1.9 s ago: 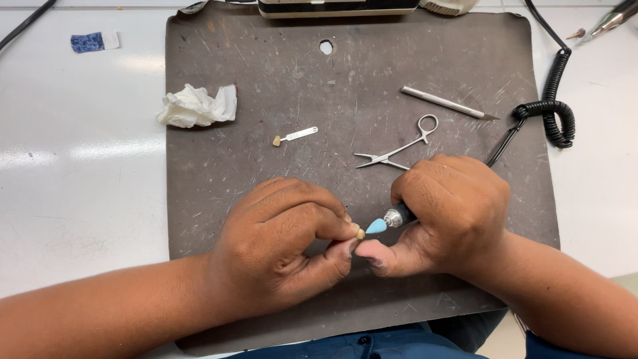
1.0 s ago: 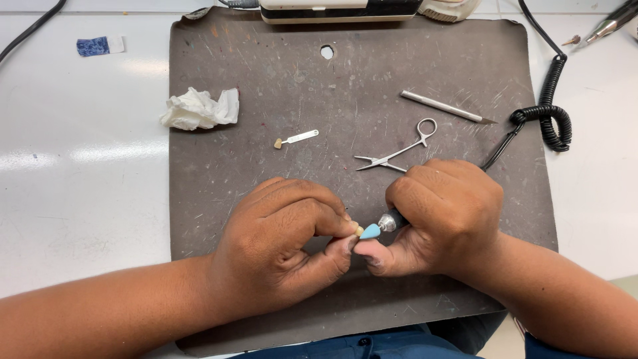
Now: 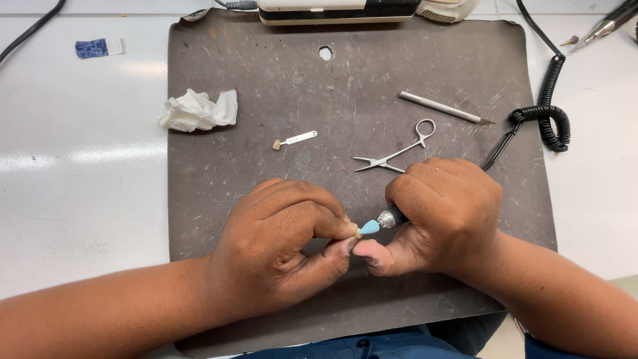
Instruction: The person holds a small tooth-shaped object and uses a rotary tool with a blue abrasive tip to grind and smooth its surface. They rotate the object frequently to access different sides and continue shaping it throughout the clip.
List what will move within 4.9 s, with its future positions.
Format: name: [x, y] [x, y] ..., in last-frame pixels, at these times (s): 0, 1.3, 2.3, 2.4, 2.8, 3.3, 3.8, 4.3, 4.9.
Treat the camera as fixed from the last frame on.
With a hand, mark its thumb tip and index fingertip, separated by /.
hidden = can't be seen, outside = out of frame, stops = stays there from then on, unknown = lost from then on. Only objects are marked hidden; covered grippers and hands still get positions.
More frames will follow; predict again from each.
black rotary tool with blue tip: [394, 216] [429, 245] [403, 218] [401, 220] [399, 221] [396, 220] [396, 215] stops
left hand: [352, 248]/[341, 235] [355, 234]/[351, 219] [358, 249]/[352, 232] [358, 252]/[349, 235] [358, 251]/[349, 234] [356, 248]/[348, 231] [357, 246]/[349, 229] stops
right hand: [348, 253]/[407, 212] [367, 236]/[383, 210] [360, 254]/[413, 214] [356, 254]/[414, 215] [350, 254]/[414, 216] [349, 254]/[410, 214] [349, 247]/[408, 211] [346, 249]/[404, 213] [345, 246]/[403, 212]

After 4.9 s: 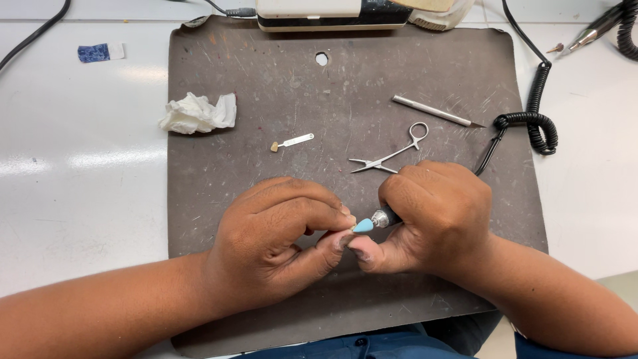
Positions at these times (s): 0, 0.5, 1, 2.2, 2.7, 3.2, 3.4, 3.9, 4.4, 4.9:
small tooth-shaped dental crown: [351, 230] [353, 226] [351, 227] [356, 225] [356, 218] [357, 221] [357, 222] [359, 217] [371, 250] [368, 239]
black rotary tool with blue tip: [387, 216] [389, 213] [386, 215] [388, 216] [418, 248] [411, 263] [408, 246] [414, 256] [435, 274] [430, 268]
left hand: [351, 242]/[343, 225] [354, 240]/[343, 225] [351, 236]/[341, 223] [349, 234]/[345, 226] [347, 226]/[352, 218] [350, 228]/[354, 225] [348, 224]/[352, 227] [350, 220]/[358, 219] [361, 253]/[367, 246] [358, 250]/[368, 234]
right hand: [342, 246]/[398, 213] [342, 247]/[396, 211] [342, 244]/[394, 213] [346, 246]/[394, 214] [357, 232]/[372, 205] [363, 228]/[359, 215] [359, 220]/[363, 227] [360, 223]/[371, 215] [367, 261]/[383, 237] [365, 246]/[381, 228]

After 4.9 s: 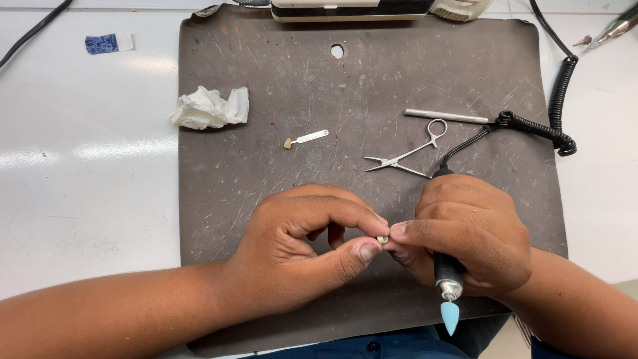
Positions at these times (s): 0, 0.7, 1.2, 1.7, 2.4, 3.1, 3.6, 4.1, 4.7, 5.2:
small tooth-shaped dental crown: [383, 239] hidden hidden [377, 238] [380, 245] [383, 253] [372, 235] [368, 220] [370, 209] [376, 217]
black rotary tool with blue tip: [448, 271] [501, 252] [511, 217] [479, 187] [479, 194] [474, 196] [457, 195] [424, 206] [426, 236] [435, 241]
left hand: [372, 250]/[382, 234] [394, 348]/[402, 336] [396, 341]/[403, 338] [372, 250]/[377, 232] outside [380, 261]/[383, 244] [370, 243]/[372, 228] [366, 232]/[364, 224] [363, 219]/[368, 211] [364, 226]/[374, 215]
right hand: [378, 246]/[397, 229] [419, 249]/[450, 204] [438, 198]/[473, 164] [417, 175]/[448, 154] [415, 181]/[445, 162] [411, 185]/[438, 164] [396, 188]/[422, 171] [377, 231]/[415, 199] [374, 215]/[379, 203] [376, 219]/[383, 211]

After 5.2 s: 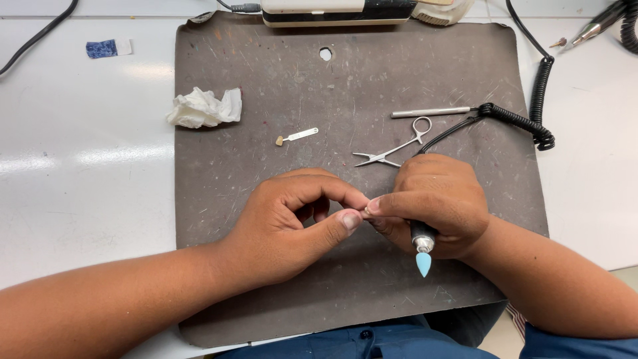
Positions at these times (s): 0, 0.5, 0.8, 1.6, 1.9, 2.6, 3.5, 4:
small tooth-shaped dental crown: [366, 211] [363, 214] [389, 338] [367, 229] stops
black rotary tool with blue tip: [423, 233] [429, 238] [479, 232] [418, 215] [409, 213] [404, 211] stops
left hand: [355, 221]/[364, 210] [360, 228]/[362, 218] [362, 331]/[373, 327] [362, 241]/[359, 227] stops
right hand: [367, 214]/[372, 205] [369, 224]/[382, 209] [408, 220]/[432, 189] [372, 241]/[412, 207] [359, 247]/[422, 207] [354, 242]/[429, 211] [356, 249]/[423, 210] [355, 247]/[418, 207]

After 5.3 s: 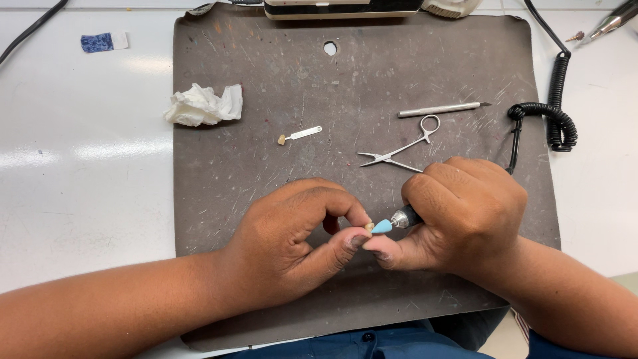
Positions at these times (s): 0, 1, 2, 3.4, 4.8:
small tooth-shaped dental crown: [369, 227] [368, 223] [368, 228] [363, 221] [357, 235]
black rotary tool with blue tip: [407, 216] [406, 212] [408, 213] [423, 226] [399, 217]
left hand: [367, 243]/[358, 226] [367, 242]/[358, 223] [364, 241]/[357, 229] [361, 237]/[361, 218] [358, 243]/[343, 237]
right hand: [361, 248]/[424, 211] [358, 242]/[427, 209] [359, 241]/[426, 207] [377, 236]/[402, 208] [354, 249]/[428, 213]

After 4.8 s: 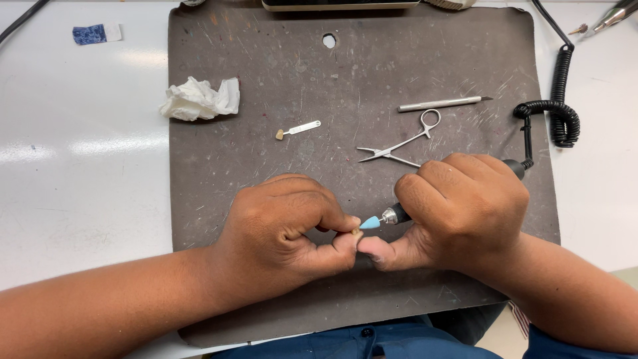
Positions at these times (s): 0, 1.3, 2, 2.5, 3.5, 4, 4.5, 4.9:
small tooth-shaped dental crown: [356, 231] [357, 229] [356, 231] [357, 227] [357, 224] [357, 221] [356, 214] [356, 207]
black rotary tool with blue tip: [399, 212] [395, 210] [388, 214] [392, 210] [394, 207] [395, 205] [393, 207] [421, 211]
left hand: [357, 239]/[342, 232] [356, 236]/[342, 226] [355, 238]/[343, 225] [355, 234]/[345, 220] [356, 233]/[343, 221] [357, 233]/[346, 218] [357, 230]/[343, 214] [353, 221]/[351, 208]
right hand: [353, 245]/[427, 209] [349, 239]/[419, 207] [347, 237]/[411, 207] [350, 237]/[417, 208] [349, 236]/[418, 205] [349, 233]/[419, 201] [348, 233]/[417, 202] [367, 225]/[389, 188]

